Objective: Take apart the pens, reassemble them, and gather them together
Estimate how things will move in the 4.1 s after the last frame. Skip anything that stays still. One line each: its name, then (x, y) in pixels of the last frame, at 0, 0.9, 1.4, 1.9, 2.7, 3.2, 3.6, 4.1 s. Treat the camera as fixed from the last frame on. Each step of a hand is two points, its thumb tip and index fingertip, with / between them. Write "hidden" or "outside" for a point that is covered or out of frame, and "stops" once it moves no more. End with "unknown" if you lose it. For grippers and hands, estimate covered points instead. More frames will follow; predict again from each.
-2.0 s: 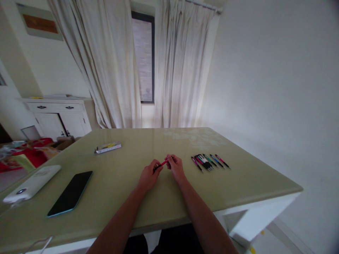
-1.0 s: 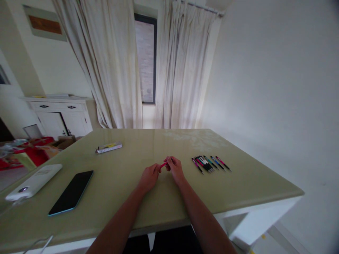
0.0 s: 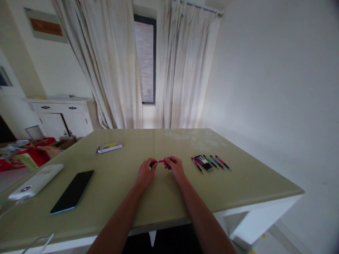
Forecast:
pink pen barrel: (163, 162) (167, 158) (169, 158) stops
black pen grip section: (154, 163) (147, 161) (146, 163) (153, 166) (154, 168) (153, 167) (157, 170) hidden
thin pen ink refill: hidden (151, 159) (152, 158) (158, 163) (159, 166) (163, 162) (166, 161) (166, 161)
left hand: (156, 163)/(157, 163) (148, 160)/(151, 158) (150, 160)/(152, 159) (157, 164)/(158, 164) (159, 165)/(159, 169) (158, 164)/(157, 168) (159, 168)/(157, 171) (154, 170)/(154, 170)
right hand: (165, 157)/(164, 161) (166, 161)/(166, 159) (169, 162)/(169, 162) (170, 163)/(171, 162) (163, 161)/(162, 164) (168, 158)/(167, 158) (173, 156)/(171, 156) (172, 156)/(171, 157)

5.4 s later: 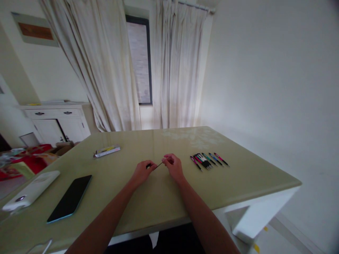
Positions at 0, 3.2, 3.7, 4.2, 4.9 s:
black pen grip section: (149, 167) (163, 171) stops
thin pen ink refill: (159, 164) (147, 169) (147, 169) (146, 167) (146, 166)
left hand: (156, 164)/(155, 168) (143, 161)/(143, 168) (141, 164)/(142, 170) (144, 168)/(144, 171) (142, 167)/(141, 170)

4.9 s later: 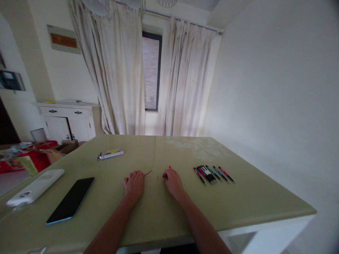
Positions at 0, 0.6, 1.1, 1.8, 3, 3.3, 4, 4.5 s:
thin pen ink refill: (148, 173) (159, 174) (165, 171) (162, 172) (161, 174) (160, 175) (171, 166) (170, 165)
left hand: (144, 174)/(143, 176) (158, 177)/(160, 174) (154, 180)/(158, 178) (155, 175)/(158, 175) (157, 176)/(161, 174) (157, 175)/(159, 174) (166, 174)/(170, 172) (159, 176)/(163, 177)
right hand: (168, 178)/(163, 178) (165, 171)/(163, 172) (170, 167)/(168, 169) (168, 168)/(167, 169) (164, 171)/(163, 173) (162, 175)/(162, 177) (171, 167)/(170, 167) (170, 168)/(168, 168)

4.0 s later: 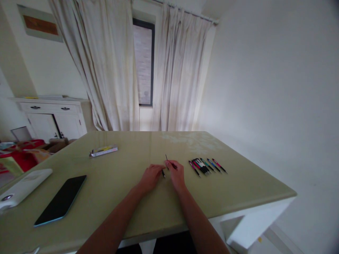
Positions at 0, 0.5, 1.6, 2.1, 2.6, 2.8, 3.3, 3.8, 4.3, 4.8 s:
black pen grip section: (163, 174) (158, 173) (147, 166) hidden hidden hidden (154, 173) (150, 167) stops
thin pen ink refill: (167, 160) (166, 159) (157, 166) (157, 167) (157, 169) (157, 168) (156, 166) (155, 163) (152, 165) (153, 166)
left hand: (162, 168)/(166, 166) (155, 171)/(159, 171) (154, 163)/(156, 162) (152, 163)/(155, 164) (153, 165)/(155, 166) (156, 169)/(157, 169) (160, 172)/(162, 171) (154, 166)/(156, 162) (149, 167)/(151, 167) (150, 168)/(153, 167)
right hand: (167, 161)/(166, 161) (165, 162)/(163, 162) (159, 168)/(157, 168) (159, 170)/(157, 169) (160, 170)/(157, 169) (160, 169)/(158, 169) (159, 169)/(160, 165) (168, 166)/(167, 164) (166, 165)/(164, 164) (164, 166)/(163, 165)

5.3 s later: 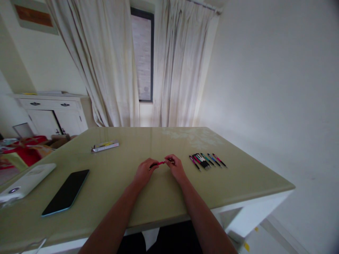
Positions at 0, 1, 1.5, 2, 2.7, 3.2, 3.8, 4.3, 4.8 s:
left hand: (157, 165)/(159, 164) (160, 166)/(160, 165) (160, 165)/(162, 169) (160, 165)/(160, 164) (158, 164)/(159, 164) (159, 164)/(159, 162) (154, 158)/(155, 160) stops

